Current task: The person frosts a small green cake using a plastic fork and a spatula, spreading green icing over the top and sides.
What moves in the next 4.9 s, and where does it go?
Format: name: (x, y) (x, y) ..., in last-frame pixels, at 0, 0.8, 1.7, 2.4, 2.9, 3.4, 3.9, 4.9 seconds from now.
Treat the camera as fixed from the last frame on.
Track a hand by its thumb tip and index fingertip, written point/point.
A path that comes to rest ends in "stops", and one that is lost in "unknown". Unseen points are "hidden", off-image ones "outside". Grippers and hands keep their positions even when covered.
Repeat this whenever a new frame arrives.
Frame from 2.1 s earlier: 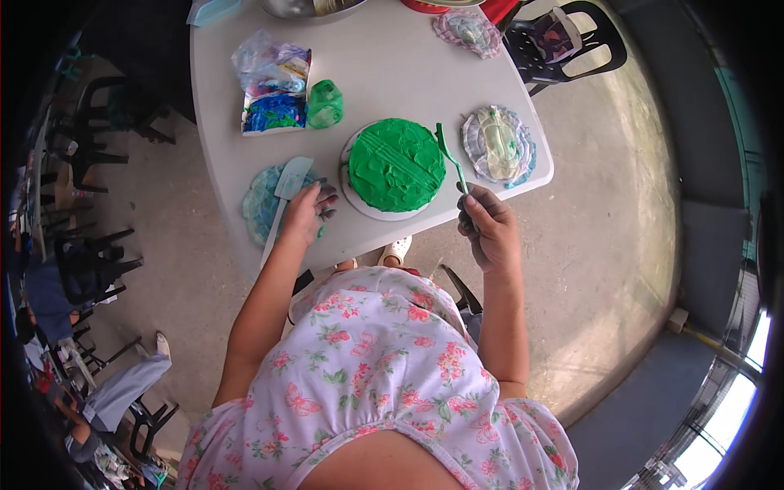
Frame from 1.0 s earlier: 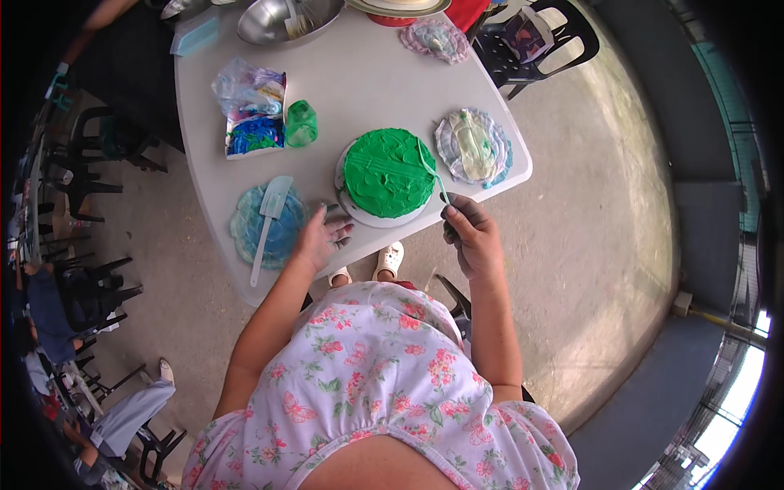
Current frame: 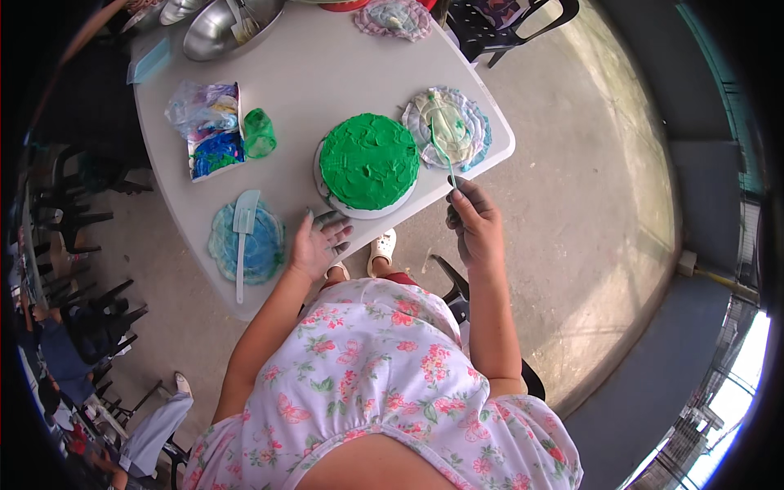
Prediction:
translucent green plastic fork: (445, 157) (448, 160) (415, 163) (354, 199) (315, 201) (289, 189) (285, 158) (277, 166)
left hand: (307, 210)/(340, 215) (248, 208)/(256, 203) (258, 201)/(259, 195) (249, 148)/(247, 134) (253, 144)/(252, 132) (255, 140)/(253, 134) (258, 147)/(259, 136) (270, 145)/(268, 141)
right hand: (455, 193)/(449, 183) (457, 190)/(449, 181) (423, 200)/(426, 188) (371, 217)/(359, 215) (334, 228)/(325, 227) (295, 210)/(291, 207) (290, 180)/(285, 176) (278, 184)/(278, 182)

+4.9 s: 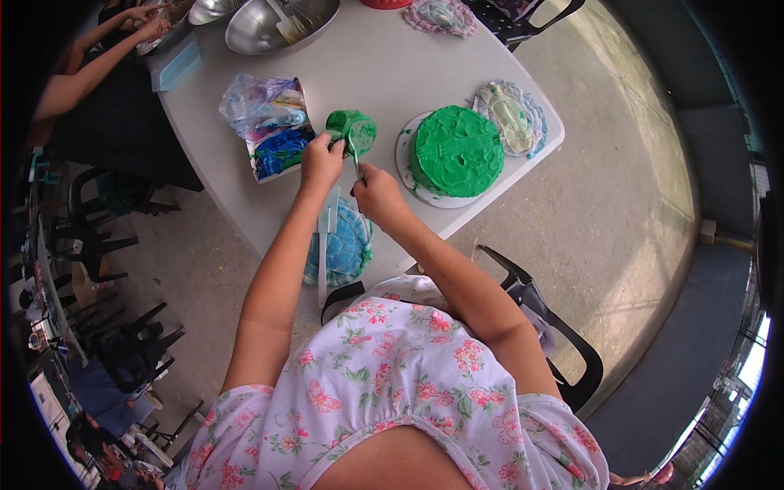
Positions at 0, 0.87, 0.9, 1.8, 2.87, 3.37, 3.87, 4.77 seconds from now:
translucent green plastic fork: (356, 162) (537, 168) (546, 171) (533, 159) (516, 149) (495, 142) (477, 139) (478, 138)
left hand: (344, 140)/(339, 137) (324, 144)/(320, 142) (323, 144)/(318, 141) (362, 219)/(356, 213) (364, 211)/(355, 201) unknown
right hand: (360, 180)/(357, 177) (545, 208)/(542, 191) (552, 208)/(551, 191) (561, 188)/(552, 166) (549, 144)/(538, 136) (514, 133)/(515, 127) (491, 132)/(493, 128) (493, 131)/(494, 128)

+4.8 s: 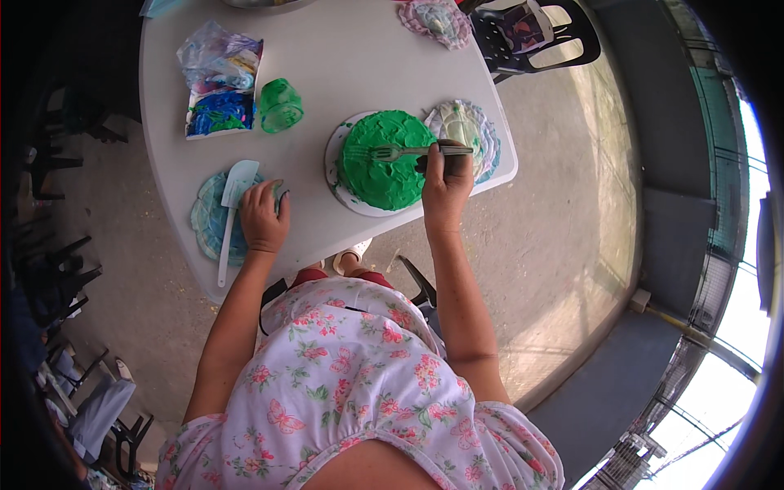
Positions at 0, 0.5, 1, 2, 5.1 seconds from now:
translucent green plastic fork: (416, 151) (425, 153) (440, 155) (469, 160) (391, 150)
right hand: (434, 147)/(437, 145) (441, 150)/(447, 147) (454, 153)/(459, 151) (482, 160)/(486, 157) (406, 149)/(412, 144)

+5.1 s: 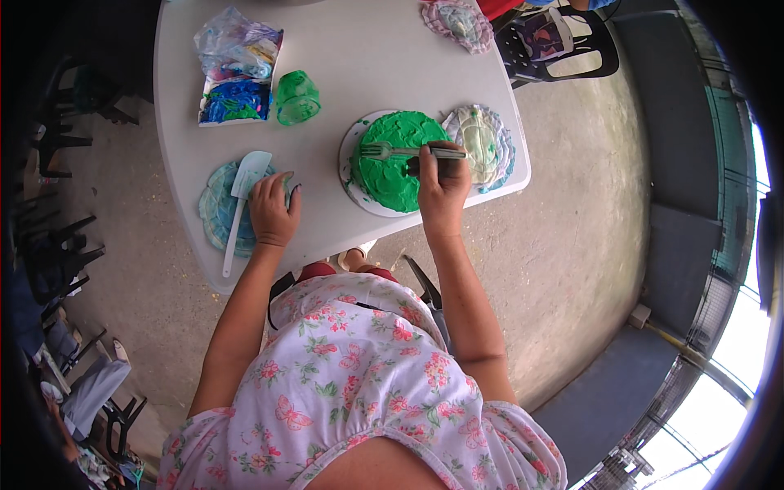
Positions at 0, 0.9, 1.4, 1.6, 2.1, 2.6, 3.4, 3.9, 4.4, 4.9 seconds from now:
translucent green plastic fork: (408, 152) (433, 159) (482, 174) (472, 172) (498, 182) (504, 187) (496, 211) (483, 186) (494, 187) (475, 186)
right hand: (423, 152)/(430, 147) (452, 160)/(456, 157) (514, 182)/(510, 177) (504, 178)/(499, 174) (533, 197)/(528, 192) (541, 207)/(540, 195) (533, 211)/(525, 201) (527, 203)/(518, 188) (534, 214)/(533, 200) (511, 217)/(517, 212)

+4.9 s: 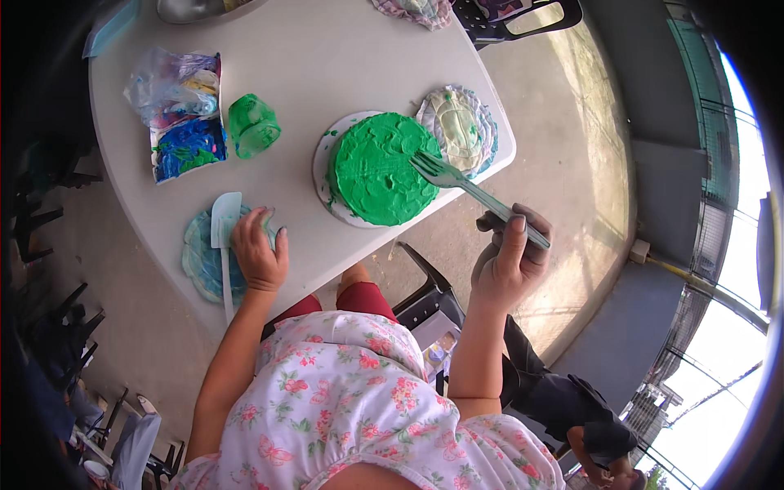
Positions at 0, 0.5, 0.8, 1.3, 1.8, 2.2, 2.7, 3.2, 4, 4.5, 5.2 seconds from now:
translucent green plastic fork: (472, 190) (480, 169) (502, 172) (497, 179) (483, 171) (493, 169) (485, 183) (473, 185) (298, 203) (166, 237) (172, 255)
pale blue rubber spatula: (225, 250) (225, 250) (225, 250) (225, 250) (225, 250) (225, 250) (225, 250) (225, 250) (225, 250) (225, 250) (243, 234)
right hand: (515, 220)/(520, 211) (517, 185)/(513, 180) (546, 198)/(537, 192) (513, 181)/(517, 184) (497, 170)/(498, 168) (517, 178)/(512, 173) (506, 208)/(502, 194) (492, 212)/(492, 199) (317, 276)/(309, 253) (272, 272)/(256, 256) (241, 275)/(241, 268)

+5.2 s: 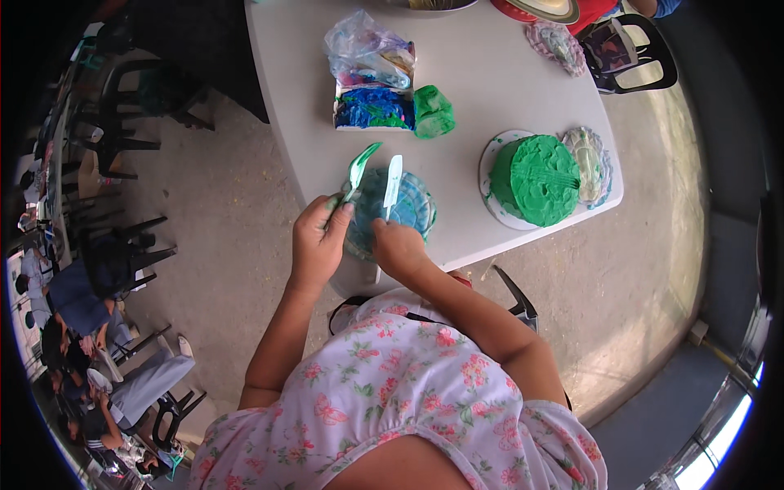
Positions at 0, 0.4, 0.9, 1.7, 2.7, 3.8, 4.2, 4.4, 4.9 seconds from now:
translucent green plastic fork: (352, 187) (385, 162) (475, 150) (558, 186) (526, 174) (413, 178) (417, 178) stops
pale blue rubber spatula: (390, 205) (424, 200) (524, 235) (583, 216) (602, 214) (579, 219) (569, 218) (556, 224) (563, 214)
left hand: (347, 204)/(350, 203) (373, 179)/(372, 168) (461, 172)/(465, 161) (536, 202)/(543, 191) (510, 193)/(512, 184) (408, 187)/(409, 183) stops
right hand: (380, 240)/(381, 233) (429, 239)/(435, 227) (542, 275)/(550, 258) (611, 254)/(615, 242) (618, 249)/(621, 240) (579, 256)/(585, 236) (569, 257)/(574, 236) (558, 264)/(563, 243) (563, 252)/(569, 232)

